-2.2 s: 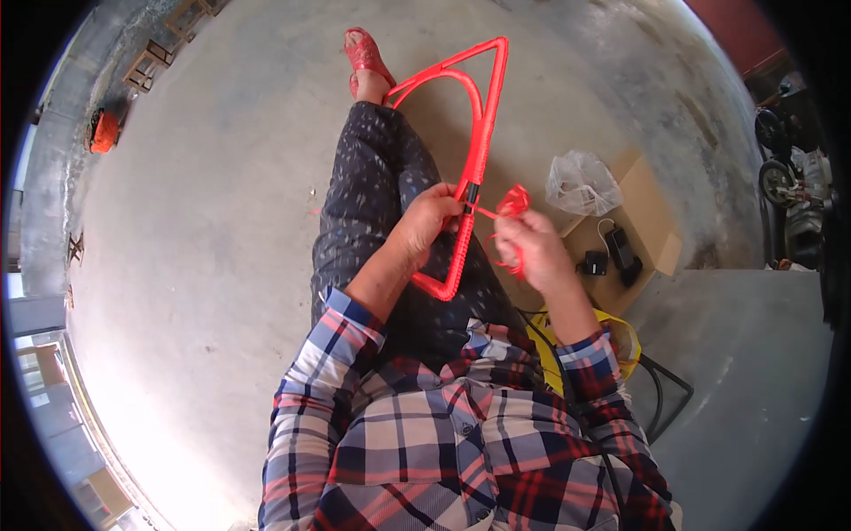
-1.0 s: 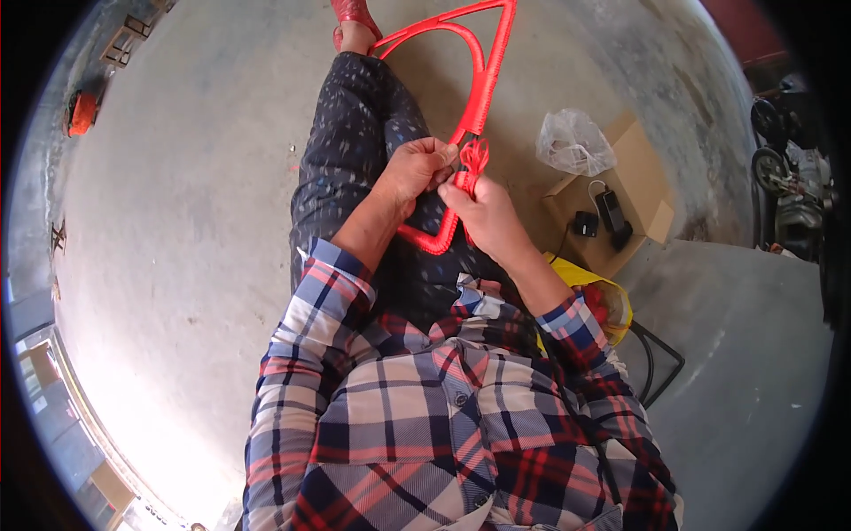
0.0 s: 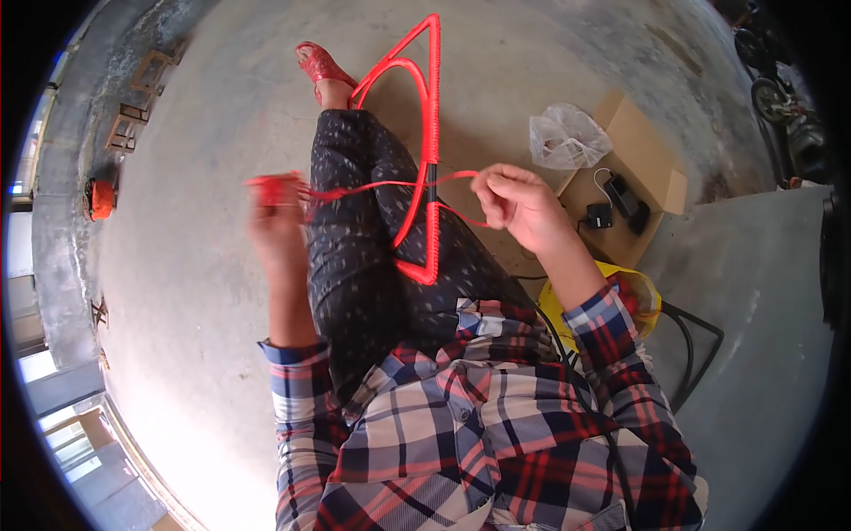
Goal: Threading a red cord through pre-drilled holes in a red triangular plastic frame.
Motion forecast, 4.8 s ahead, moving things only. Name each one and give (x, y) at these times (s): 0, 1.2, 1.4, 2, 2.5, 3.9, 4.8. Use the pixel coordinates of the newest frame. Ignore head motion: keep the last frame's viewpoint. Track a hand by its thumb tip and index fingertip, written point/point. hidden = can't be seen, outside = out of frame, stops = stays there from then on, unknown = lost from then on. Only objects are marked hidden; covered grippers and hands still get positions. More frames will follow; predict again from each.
red cord bundle: (282, 191) (472, 210) (479, 228) (477, 214) (443, 195) (387, 195) (628, 192)
left hand: (296, 189)/(298, 185) (439, 203)/(445, 184) (438, 200)/(444, 186) (412, 183)/(405, 191) (427, 174)/(430, 188) (378, 190)/(386, 185) (436, 198)/(442, 187)
right hand: (486, 182)/(468, 189) (475, 196)/(466, 199) (472, 224)/(471, 230) (486, 216)/(480, 204) (450, 210)/(452, 188) (490, 173)/(473, 175) (629, 162)/(622, 147)

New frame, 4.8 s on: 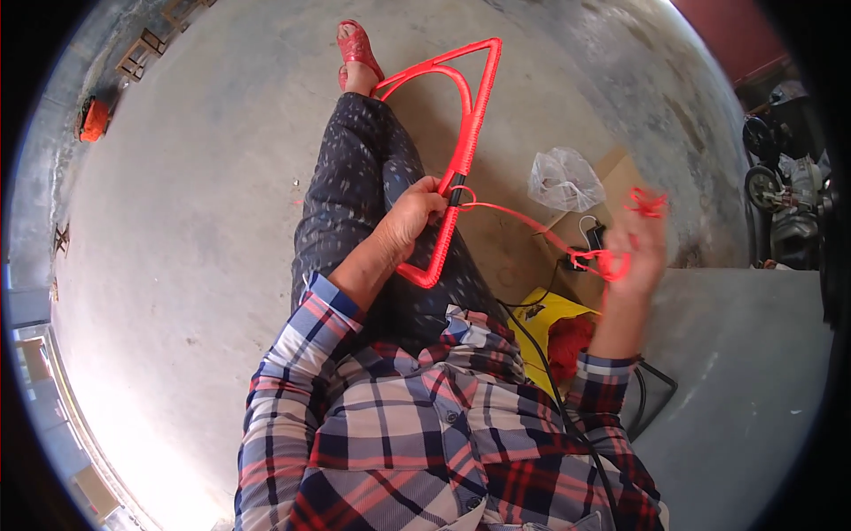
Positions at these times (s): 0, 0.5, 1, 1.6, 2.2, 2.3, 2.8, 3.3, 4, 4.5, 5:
red triangular frame: (467, 150) (469, 152) (464, 145) (460, 144) (462, 145) (462, 145) (463, 147) (459, 146) (461, 152) (447, 148) (461, 154)
red cord bundle: (628, 239) (492, 231) (748, 283) (439, 209) (677, 246) (651, 236) (528, 217) (541, 241) (443, 198) (555, 236) (504, 214)
left hand: (448, 204)/(455, 195) (447, 202)/(452, 197) (488, 234)/(495, 210) (422, 187)/(422, 199) (443, 180)/(439, 186) (441, 180)/(437, 172) (440, 190)/(450, 188) (460, 219)/(456, 210) (418, 224)/(423, 216) (430, 196)/(445, 185) (445, 205)/(452, 192)
right hand: (635, 214)/(631, 200) (484, 237)/(486, 232) (787, 277)/(782, 247) (450, 215)/(454, 195) (706, 218)/(698, 223) (674, 211)/(666, 216) (510, 214)/(510, 226) (547, 220)/(520, 245) (455, 214)/(449, 210) (615, 230)/(610, 247) (496, 206)/(496, 201)

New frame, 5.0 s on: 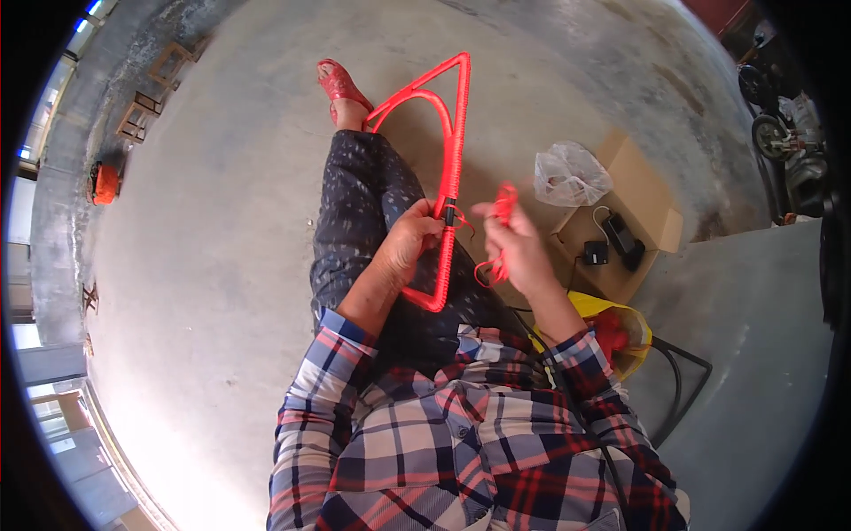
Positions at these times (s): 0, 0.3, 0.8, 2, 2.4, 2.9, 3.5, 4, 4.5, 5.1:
red cord bundle: (503, 226) (482, 221) (482, 250) (658, 237) (675, 266) (463, 252) (465, 219) (643, 233) (488, 237) (516, 254)
left hand: (444, 227)/(450, 212) (437, 218)/(440, 210) (450, 222)/(445, 208) (438, 198)/(439, 199) (440, 202)/(439, 199) (437, 226)/(456, 224) (429, 220)/(427, 215) (443, 226)/(449, 214) (442, 212)/(445, 211) (439, 221)/(434, 204)
right hand: (493, 218)/(493, 213) (469, 231)/(475, 226) (477, 270)/(470, 266) (669, 222)/(655, 243) (693, 247)/(686, 250) (499, 251)/(468, 270) (477, 223)/(468, 218) (653, 208)/(647, 185) (488, 242)/(486, 227) (514, 257)/(513, 237)

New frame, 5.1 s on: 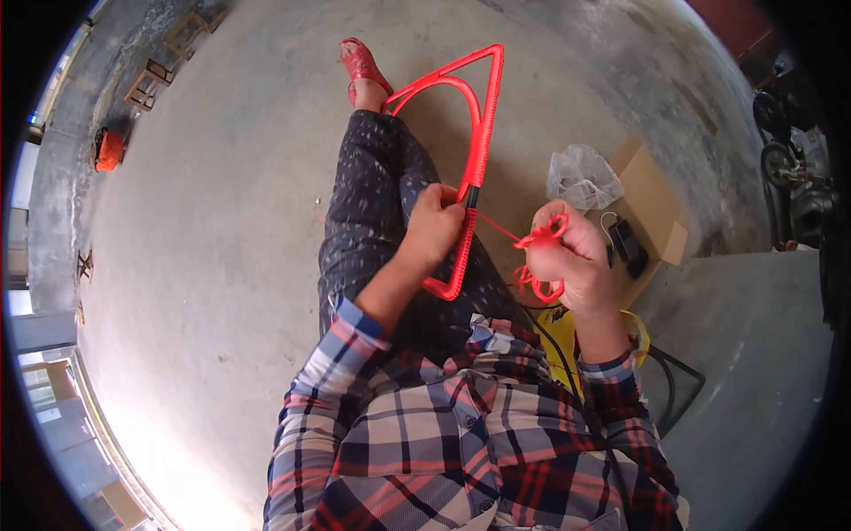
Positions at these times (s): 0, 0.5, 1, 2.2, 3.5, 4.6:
red cord bundle: (541, 250) (470, 218) (500, 195) (697, 286) (494, 205) (558, 232)
left hand: (458, 210)/(455, 193) (438, 206)/(435, 223) (460, 177)/(463, 193) (465, 190)/(465, 191) (447, 206)/(446, 196) (460, 204)/(463, 193)
right hand: (539, 253)/(540, 233) (477, 229)/(474, 220) (524, 204)/(510, 190) (714, 272)/(706, 271) (519, 212)/(512, 205) (539, 238)/(544, 222)

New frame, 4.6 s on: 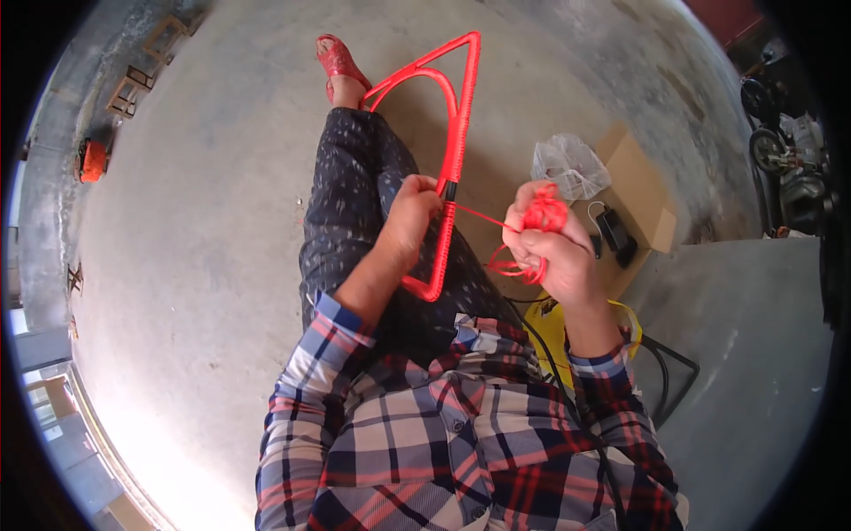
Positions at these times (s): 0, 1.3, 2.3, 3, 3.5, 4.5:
red triangular frame: (453, 157) (451, 152) (451, 153) (445, 157) (419, 145) (458, 156)
red cord bundle: (540, 226) (532, 185) (522, 254) (443, 207) (493, 195) (504, 216)
left hand: (439, 200)/(442, 188) (439, 173)/(441, 190) (501, 262)/(514, 250) (427, 227)/(432, 220) (406, 194)/(406, 176) (446, 195)/(451, 193)
right hand: (520, 233)/(524, 216) (566, 163)/(545, 149) (528, 258)/(492, 280) (444, 219)/(442, 221) (526, 188)/(517, 193) (496, 219)/(495, 213)

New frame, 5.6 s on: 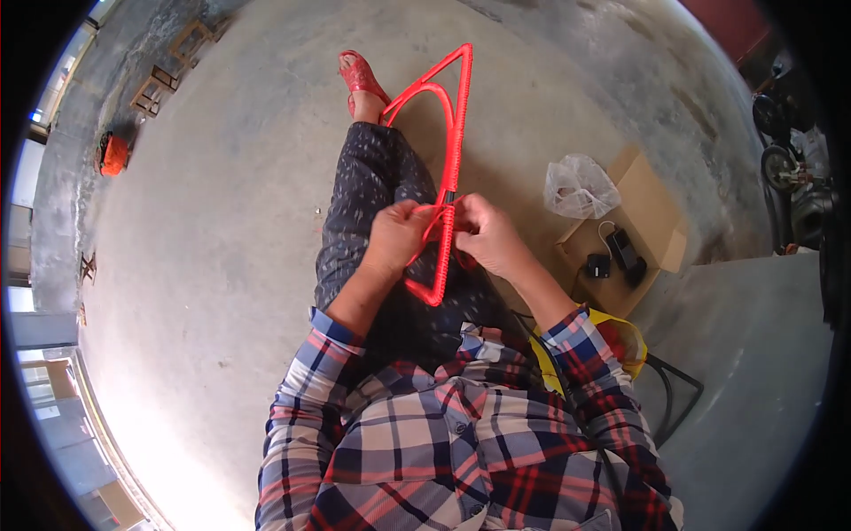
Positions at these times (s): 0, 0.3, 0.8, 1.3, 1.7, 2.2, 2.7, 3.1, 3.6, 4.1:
red triangular frame: (452, 165) (463, 165) (460, 166) (463, 168) (463, 166) (463, 167) (463, 167) (464, 166) (472, 172) (465, 161)
red cord bundle: (449, 226) (448, 209) (702, 225) (529, 203) (597, 235) (506, 245) (412, 237) (498, 212) (621, 251) (545, 178)
left hand: (431, 203)/(434, 221) (432, 185)/(438, 198) (450, 183)/(448, 195) (450, 188)/(451, 197) (452, 191)/(458, 197) (504, 255)/(515, 248) (420, 234)/(422, 228) (436, 214)/(439, 200) (459, 211)/(465, 205) (458, 204)/(464, 195)
right hand: (455, 233)/(452, 215) (450, 219)/(457, 199) (723, 205)/(714, 205) (530, 190)/(532, 207) (590, 243)/(588, 252) (534, 250)/(508, 276) (482, 212)/(474, 207) (532, 218)/(525, 213) (630, 226)/(627, 216) (535, 159)/(518, 147)

